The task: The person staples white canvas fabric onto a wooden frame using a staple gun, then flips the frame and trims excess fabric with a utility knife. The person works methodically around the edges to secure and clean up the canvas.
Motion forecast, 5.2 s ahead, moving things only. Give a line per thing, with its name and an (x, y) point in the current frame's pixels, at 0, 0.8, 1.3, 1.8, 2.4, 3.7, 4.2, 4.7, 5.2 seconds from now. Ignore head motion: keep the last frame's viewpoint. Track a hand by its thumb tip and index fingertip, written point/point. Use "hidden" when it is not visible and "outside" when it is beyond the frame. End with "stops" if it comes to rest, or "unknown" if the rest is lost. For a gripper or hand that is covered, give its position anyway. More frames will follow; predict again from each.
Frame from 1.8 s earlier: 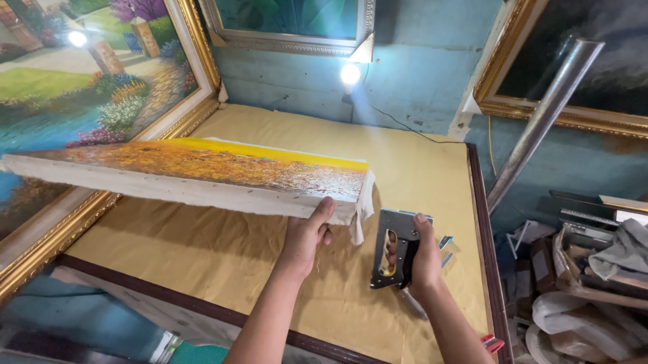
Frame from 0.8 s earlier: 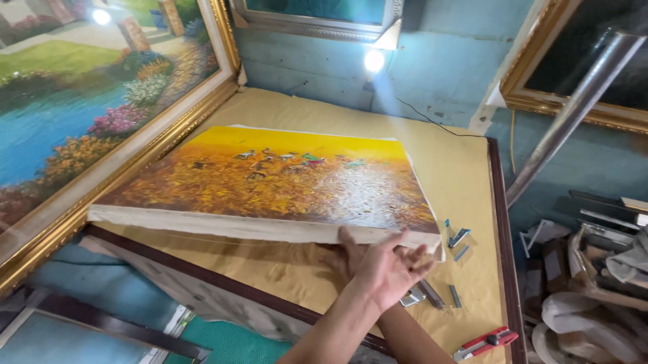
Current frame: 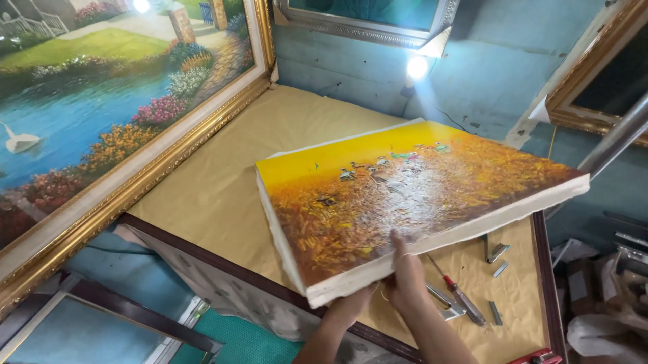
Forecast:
yellow and orange canvas painting on wooden frame: (395, 192) (345, 170) (364, 192) (400, 197) (316, 166) (398, 188) (417, 161) (418, 54) (388, 103)
left hand: (365, 271)/(367, 257) (312, 218)/(309, 227) (327, 234)/(344, 226) (283, 190)/(317, 194) (346, 237)/(356, 216) (292, 264)/(303, 268) (307, 208)/(309, 205) (323, 103)/(307, 87) (280, 152)/(263, 148)
right hand: (392, 231)/(394, 246) (459, 212)/(442, 206) (447, 247)/(442, 247) (490, 258)/(498, 255) (466, 239)/(460, 235) (461, 200)/(454, 205) (529, 123)/(502, 104) (381, 200)/(375, 199) (451, 136)/(405, 134)

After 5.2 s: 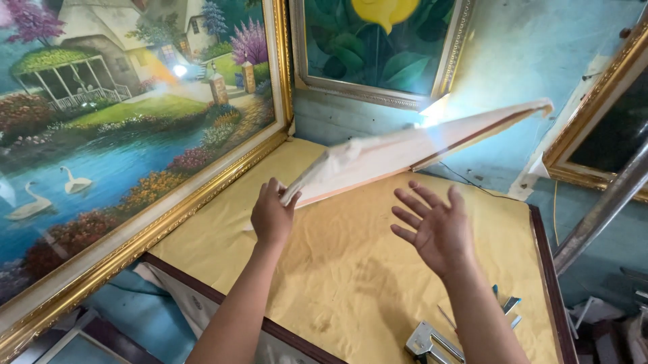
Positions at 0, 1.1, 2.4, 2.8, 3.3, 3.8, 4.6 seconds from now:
yellow and orange canvas painting on wooden frame: (395, 157) (381, 218) (404, 225) (367, 211) (357, 203) (356, 197) (353, 194)
left hand: (299, 197)/(284, 193) (289, 255)/(297, 246) (308, 244)/(344, 249) (381, 279)/(377, 273) (405, 257)/(409, 264) (450, 279)/(441, 267) (471, 268)/(458, 262)
right hand: (451, 186)/(410, 184) (437, 267)/(433, 266) (425, 263)/(419, 272) (435, 243)/(432, 248) (452, 283)/(472, 275) (470, 281)/(467, 259) (464, 276)/(458, 271)

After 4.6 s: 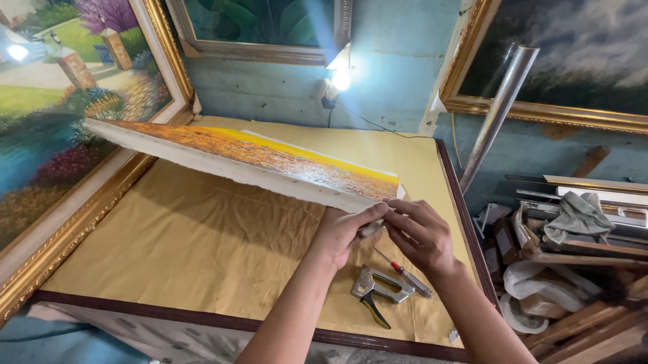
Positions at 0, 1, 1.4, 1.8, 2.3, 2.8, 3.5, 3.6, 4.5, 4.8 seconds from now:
yellow and orange canvas painting on wooden frame: (263, 164) (265, 164) (283, 170) (286, 170) (284, 170) (260, 179) (253, 185) (255, 189) (234, 170) (250, 141)
metal staple gun with black and yellow handle: (380, 289) (404, 272) (440, 252) (437, 251) (437, 267) (436, 255) (444, 265) stops
red utility knife: (480, 311) (480, 311) (480, 311) (480, 311) (480, 311) (480, 311) (480, 311) (480, 311) (447, 268) (399, 197)
left hand: (389, 209)/(378, 207) (408, 222)/(405, 214) (427, 228)/(425, 221) (426, 227)/(426, 220) (413, 227)/(411, 216) (353, 245)/(355, 248) (296, 252)/(293, 253) (307, 259)/(301, 255) (266, 221)/(256, 223) (270, 144)/(270, 156)
right hand: (385, 218)/(378, 216) (396, 275)/(398, 279) (427, 256)/(428, 265) (427, 252)/(433, 259) (437, 272)/(429, 295) (422, 259)/(443, 265) (404, 240)/(405, 233) (399, 242)/(398, 238) (440, 283)/(441, 283) (390, 195)/(388, 192)

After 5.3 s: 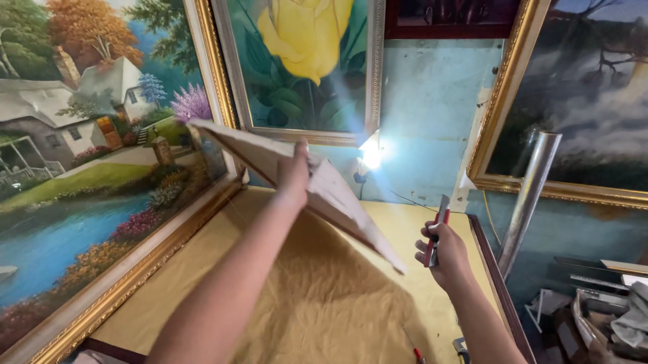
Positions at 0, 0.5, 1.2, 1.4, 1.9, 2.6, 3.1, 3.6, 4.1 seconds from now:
yellow and orange canvas painting on wooden frame: (299, 187) (266, 211) (263, 227) (291, 253) (288, 290) (290, 292) (291, 289) (290, 289) (275, 293)
red utility knife: (436, 233) (394, 215) (375, 247) (389, 286) (399, 363) outside (354, 363) outside outside
left hand: (308, 138)/(302, 157) (261, 134)/(253, 134) (290, 227)/(273, 220) (332, 301)/(316, 292) outside (335, 359)/(334, 359) (337, 359)/(335, 361) (331, 359)/(331, 357) outside
right hand: (430, 229)/(427, 225) (383, 205)/(380, 207) (369, 242)/(366, 238) (382, 280)/(379, 277) outside outside outside/(358, 362) outside outside

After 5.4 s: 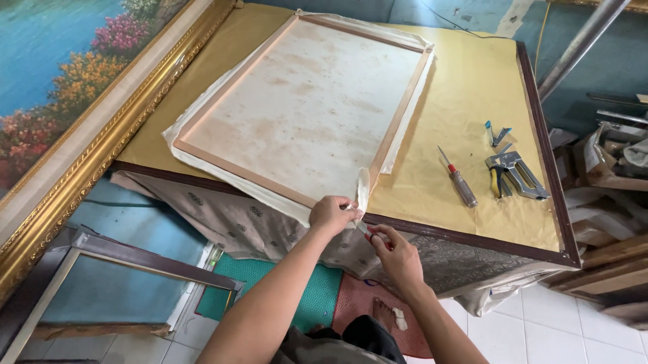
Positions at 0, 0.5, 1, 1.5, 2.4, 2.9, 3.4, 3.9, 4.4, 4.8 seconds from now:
yellow and orange canvas painting on wooden frame: (309, 106) (305, 107) (329, 104) (341, 102) (334, 103) (336, 98) (322, 97) (312, 98) (290, 95) (284, 94)
red utility knife: (373, 236) (367, 252) (397, 262) (417, 253) (372, 246) (380, 241) (297, 237) (283, 217) (204, 218) (201, 199)
left hand: (356, 214)/(355, 208) (307, 241)/(327, 193) (345, 202)/(356, 201) (414, 212)/(407, 211) (418, 208)/(413, 201) (388, 199)/(382, 203) (385, 189)/(379, 193) (315, 192)/(316, 190) (299, 168)/(298, 162) (235, 169)/(242, 168)
right hand: (372, 238)/(370, 229) (369, 257)/(366, 254) (402, 256)/(400, 253) (420, 250)/(421, 245) (377, 238)/(380, 235) (386, 229)/(391, 227) (302, 218)/(307, 215) (286, 207)/(299, 205) (209, 199)/(219, 196) (205, 186)/(214, 186)

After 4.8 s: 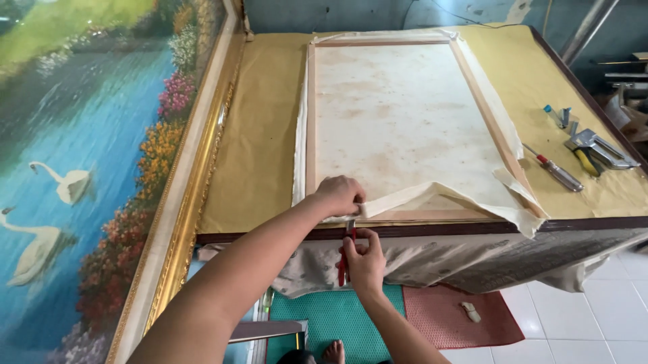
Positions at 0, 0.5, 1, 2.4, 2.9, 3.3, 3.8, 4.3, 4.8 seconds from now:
yellow and orange canvas painting on wooden frame: (400, 121) (404, 115) (406, 115) (401, 131) (425, 106) (438, 99) (458, 97) (445, 108) (434, 132)
red utility knife: (346, 253) (319, 259) (353, 258) (560, 181) (570, 127) outside outside (607, 214) (614, 228)
screwdriver with clear and red handle: (555, 170) (555, 170) (555, 170) (555, 170) (594, 158) (629, 147) outside outside outside
left hand: (359, 211)/(362, 208) (359, 197)/(357, 193) (358, 177)/(352, 172) (401, 216)/(380, 224) (436, 176)/(424, 184) (452, 172)/(435, 178) (490, 198)/(470, 164) (469, 189)/(463, 184) (529, 207)/(524, 199)
right hand: (348, 238)/(353, 236) (320, 249)/(324, 243) (351, 254)/(365, 245) (557, 165)/(557, 161) (563, 146)/(566, 145) (628, 159)/(646, 159) outside (586, 204)/(591, 207) (622, 216)/(607, 216)

